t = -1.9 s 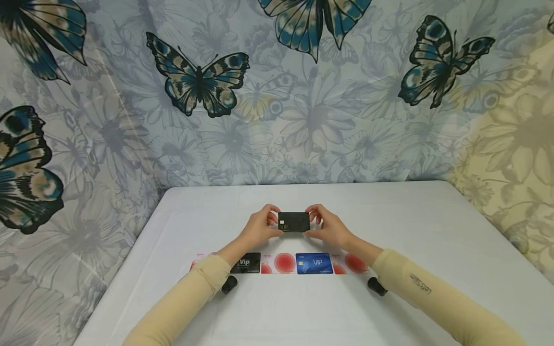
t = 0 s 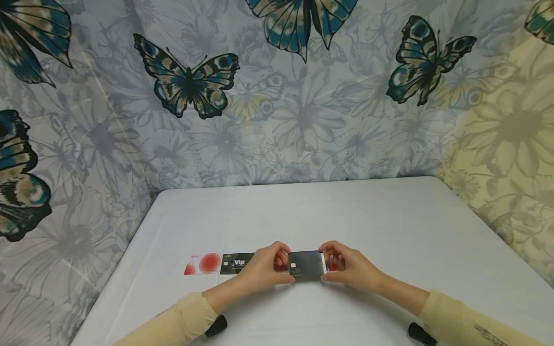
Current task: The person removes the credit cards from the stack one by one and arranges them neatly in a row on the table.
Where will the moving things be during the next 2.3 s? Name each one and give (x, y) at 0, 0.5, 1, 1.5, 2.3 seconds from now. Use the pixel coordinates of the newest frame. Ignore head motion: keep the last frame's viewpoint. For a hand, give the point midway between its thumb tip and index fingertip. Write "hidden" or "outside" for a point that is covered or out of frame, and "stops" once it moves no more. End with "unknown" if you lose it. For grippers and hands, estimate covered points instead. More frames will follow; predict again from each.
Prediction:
black credit card with chip: (306, 264) (328, 262) (356, 261) (375, 257) (378, 256)
left hand: (300, 268) (323, 265) (349, 264) (369, 261) (373, 260)
right hand: (328, 266) (349, 263) (377, 261) (396, 258) (400, 256)

